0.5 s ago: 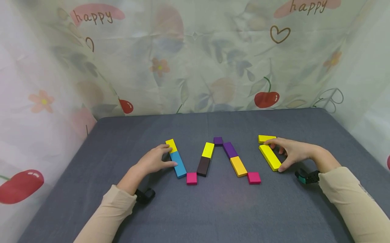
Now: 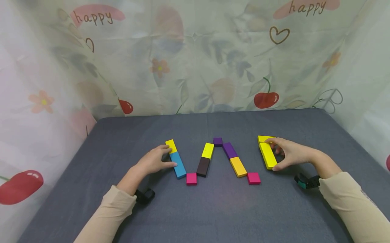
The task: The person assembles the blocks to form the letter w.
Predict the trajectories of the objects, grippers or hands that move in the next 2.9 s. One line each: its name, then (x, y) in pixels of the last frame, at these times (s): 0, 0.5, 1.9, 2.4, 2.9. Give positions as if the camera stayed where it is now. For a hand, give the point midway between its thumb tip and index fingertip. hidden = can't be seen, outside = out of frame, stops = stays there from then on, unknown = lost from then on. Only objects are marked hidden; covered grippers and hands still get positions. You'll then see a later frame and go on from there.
long yellow block: (268, 156) (265, 156) (263, 160) stops

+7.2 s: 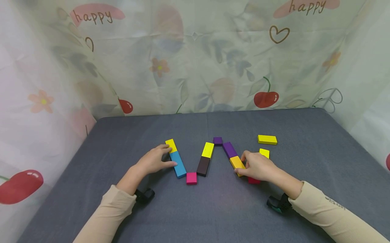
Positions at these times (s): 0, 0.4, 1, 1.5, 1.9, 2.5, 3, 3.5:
right hand: (237, 165) (237, 166) (237, 166) (237, 166) (237, 165) (242, 162) (252, 175) (252, 176)

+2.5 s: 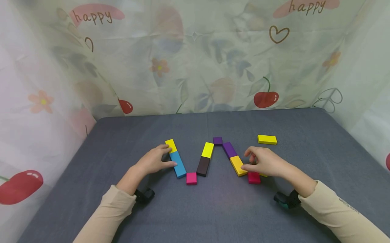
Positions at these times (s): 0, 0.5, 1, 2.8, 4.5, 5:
right hand: (242, 162) (252, 175) (252, 176) (260, 159) (261, 159) (266, 146)

